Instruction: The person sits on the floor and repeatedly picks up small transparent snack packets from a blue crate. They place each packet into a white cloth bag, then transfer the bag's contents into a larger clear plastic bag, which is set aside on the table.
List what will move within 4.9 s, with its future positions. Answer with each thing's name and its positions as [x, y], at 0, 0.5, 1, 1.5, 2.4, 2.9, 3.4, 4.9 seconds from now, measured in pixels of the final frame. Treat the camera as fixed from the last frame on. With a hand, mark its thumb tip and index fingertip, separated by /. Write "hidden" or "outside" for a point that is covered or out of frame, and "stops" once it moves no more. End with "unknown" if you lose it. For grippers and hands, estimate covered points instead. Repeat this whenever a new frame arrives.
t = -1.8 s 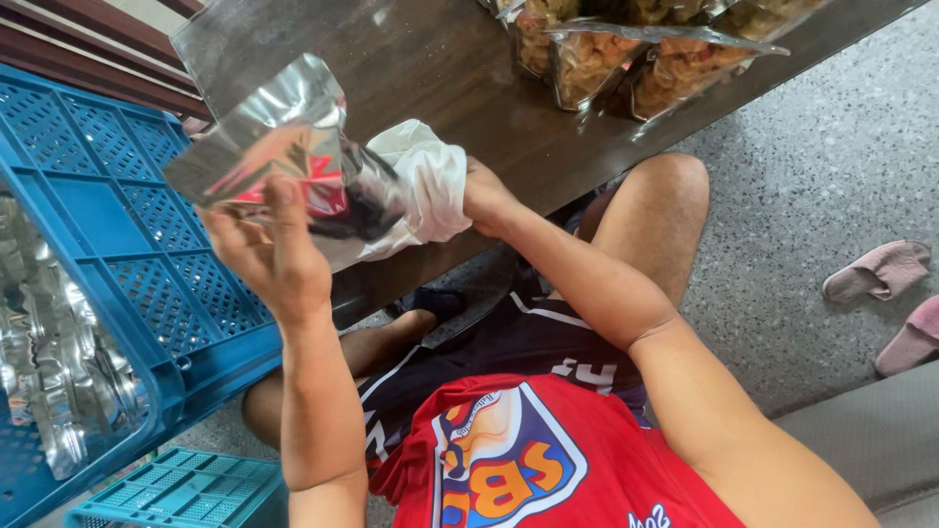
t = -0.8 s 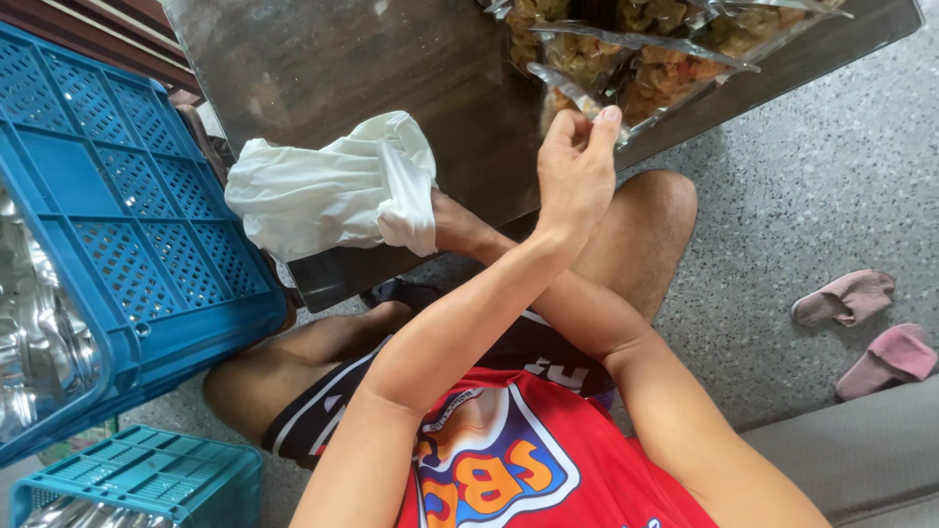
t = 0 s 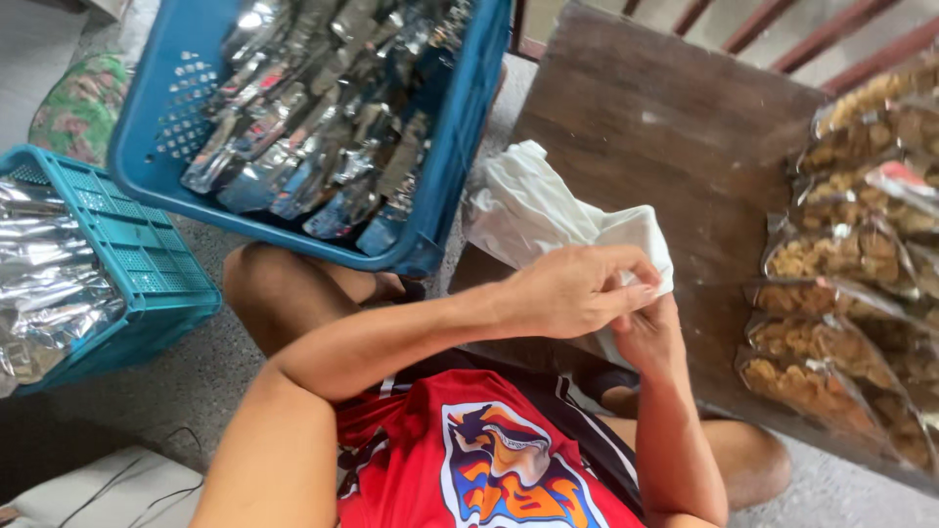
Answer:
white cloth: [565, 227] [597, 188] [550, 205] [598, 233] [656, 234] [635, 223] [631, 246] [647, 240]
foil-backed snack packet: hidden hidden hidden hidden [644, 198] [609, 191] [624, 199] [566, 252]
left hand: [645, 293]/[644, 294] [602, 203]/[609, 184] [572, 135]/[534, 133] unknown
right hand: [616, 289]/[613, 270] [553, 231]/[582, 165] [539, 239]/[546, 206] [679, 237]/[618, 213] [611, 226]/[645, 199] [595, 223]/[630, 196] [597, 262]/[632, 210] [626, 275]/[645, 236]

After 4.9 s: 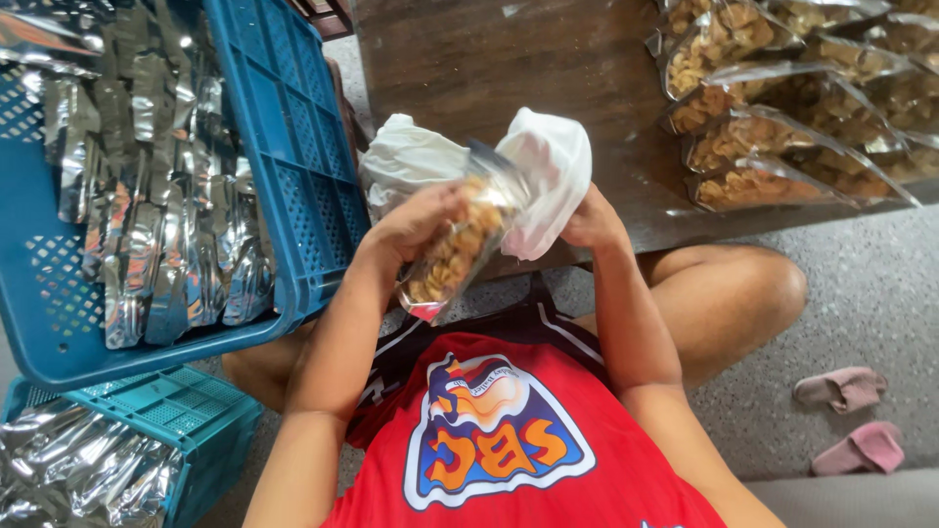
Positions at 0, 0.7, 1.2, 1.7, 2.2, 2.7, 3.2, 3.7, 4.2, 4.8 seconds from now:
white cloth: [531, 176] [512, 195] [502, 199] [489, 195] [486, 208] [497, 201] [498, 204] [506, 207] [496, 200] [506, 175]
foil-backed snack packet: [462, 235] [494, 202] [484, 203] [469, 178] [474, 175] [475, 182] [480, 184] [495, 189] [474, 201] [472, 53]
left hand: [464, 197]/[484, 188] [508, 172]/[505, 164] [496, 177]/[498, 169] [483, 164]/[481, 157] [486, 166]/[476, 170] [493, 180]/[480, 184] [495, 179]/[479, 181] [498, 182]/[489, 183] [485, 192]/[485, 178] outside/[422, 21]
right hand: [530, 220]/[528, 174] [527, 191]/[523, 180] [520, 197]/[513, 179] [518, 190]/[511, 176] [515, 200]/[507, 191] [520, 195]/[510, 185] [517, 199]/[506, 189] [530, 186]/[515, 176] [518, 207]/[506, 196] [593, 146]/[597, 120]

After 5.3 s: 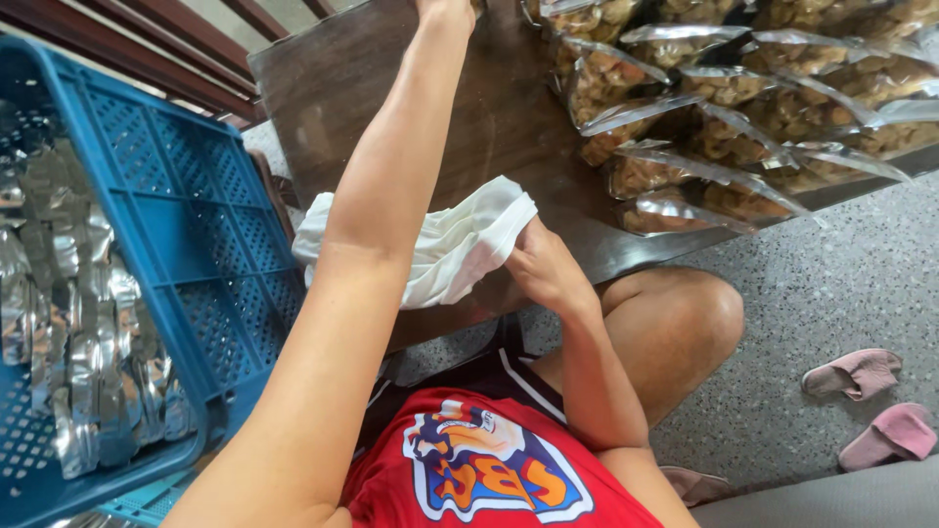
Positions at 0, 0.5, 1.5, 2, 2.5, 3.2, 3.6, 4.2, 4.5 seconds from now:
white cloth: [448, 246] [444, 244] [67, 436] [259, 321] [311, 278] [434, 302] [451, 330] [456, 300] [405, 288]
foil-backed snack packet: hidden hidden hidden hidden [191, 280] [367, 292] [359, 291] [395, 287] [405, 315]
right hand: [491, 236]/[494, 206] [502, 216]/[491, 203] [127, 459]/[30, 458] [256, 334]/[217, 313] [291, 337]/[265, 295] [407, 306]/[411, 278] [429, 345]/[422, 301] [454, 313]/[459, 277] [442, 304]/[440, 275]

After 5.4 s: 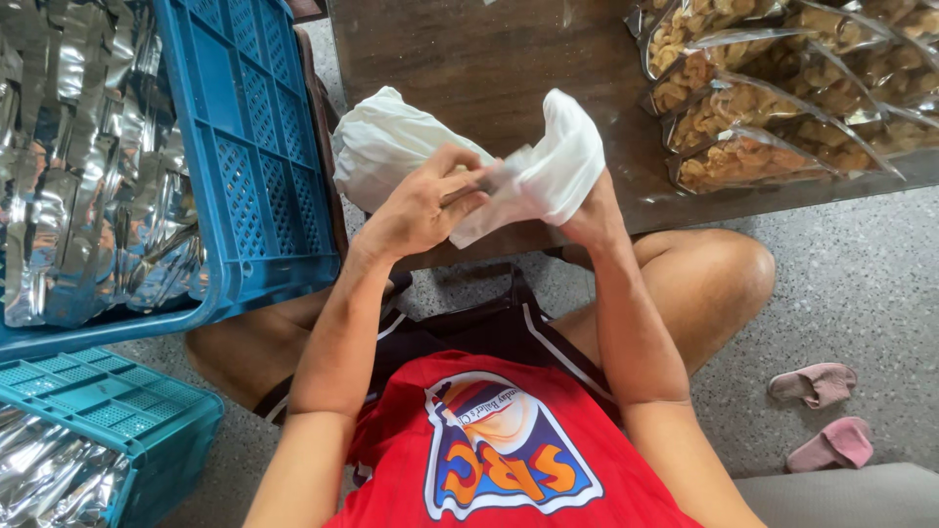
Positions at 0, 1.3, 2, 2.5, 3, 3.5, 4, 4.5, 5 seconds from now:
white cloth: [499, 173] [475, 191] [493, 183] [489, 191] [502, 190] [570, 145] [564, 145] [431, 179] [401, 221]
foil-backed snack packet: [496, 176] [477, 152] [484, 163] [487, 162] [491, 173] outside outside outside outside
left hand: [484, 198]/[492, 167] [481, 143]/[470, 147] [488, 164]/[483, 166] [500, 169]/[482, 144] [486, 159]/[491, 143] outside outside [520, 250]/[525, 230] [233, 191]/[227, 210]
right hand: [524, 187]/[542, 140] [519, 177]/[520, 160] [518, 174]/[515, 159] [522, 194]/[515, 171] [554, 177]/[543, 160] [677, 139]/[633, 116] [667, 147]/[639, 118] [529, 176]/[524, 145] [392, 267]/[362, 210]

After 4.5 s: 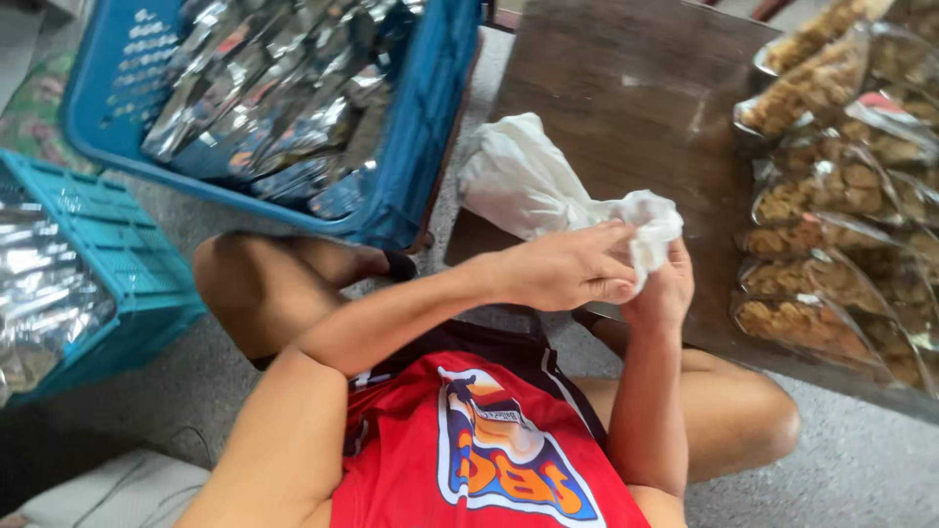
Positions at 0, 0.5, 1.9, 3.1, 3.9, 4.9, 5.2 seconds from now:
white cloth: [558, 198] [533, 222] [639, 226] [579, 177] [587, 237] [631, 235] [601, 186]
foil-backed snack packet: hidden hidden [616, 213] [554, 215] [571, 163] [585, 173] [582, 245]
left hand: [623, 295]/[628, 279] [414, 129]/[391, 142] [604, 248]/[600, 255] [568, 231]/[571, 242] [567, 169]/[563, 145] [609, 201]/[588, 156] [592, 277]/[585, 216]
right hand: [642, 235]/[645, 206] [502, 257]/[502, 196] [590, 238]/[624, 207] [550, 250]/[567, 209] [595, 252]/[598, 228] [640, 249]/[652, 231] [619, 222]/[639, 200]

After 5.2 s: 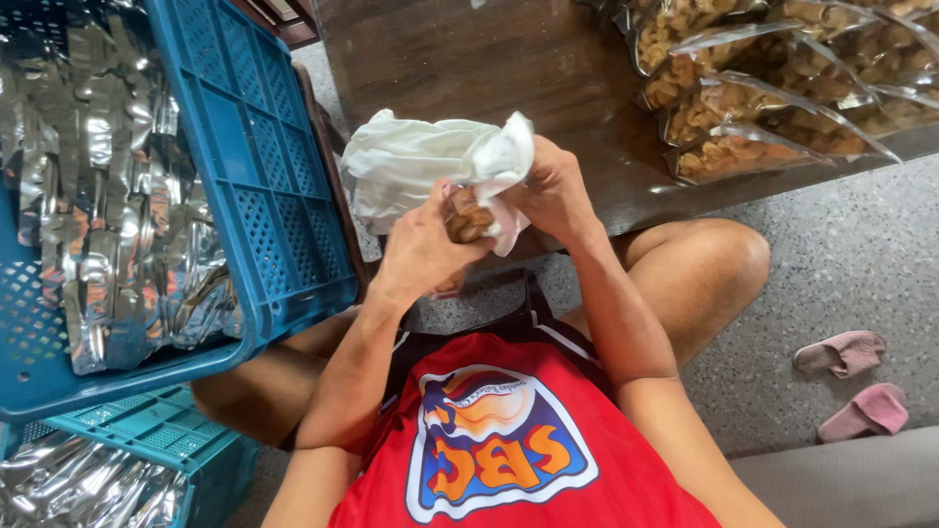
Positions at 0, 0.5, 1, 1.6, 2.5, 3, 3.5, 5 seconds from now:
white cloth: [448, 164] [472, 152] [432, 171] [463, 188] [468, 205] [456, 210] [426, 175] [552, 158]
foil-backed snack packet: [467, 223] [451, 217] [481, 142] [449, 140] [456, 169] [463, 171] [476, 179] [604, 15]
left hand: [492, 245]/[459, 193] [468, 237]/[458, 173] [498, 161]/[471, 113] [467, 133]/[457, 137] [432, 146]/[427, 139] [449, 152]/[444, 138] [480, 171]/[473, 173] outside
right hand: [485, 185]/[487, 157] [522, 191]/[513, 167] [489, 182]/[481, 174] [513, 161]/[508, 144] [514, 178]/[503, 156] [512, 182]/[502, 164] [517, 171]/[503, 162] [640, 129]/[614, 111]

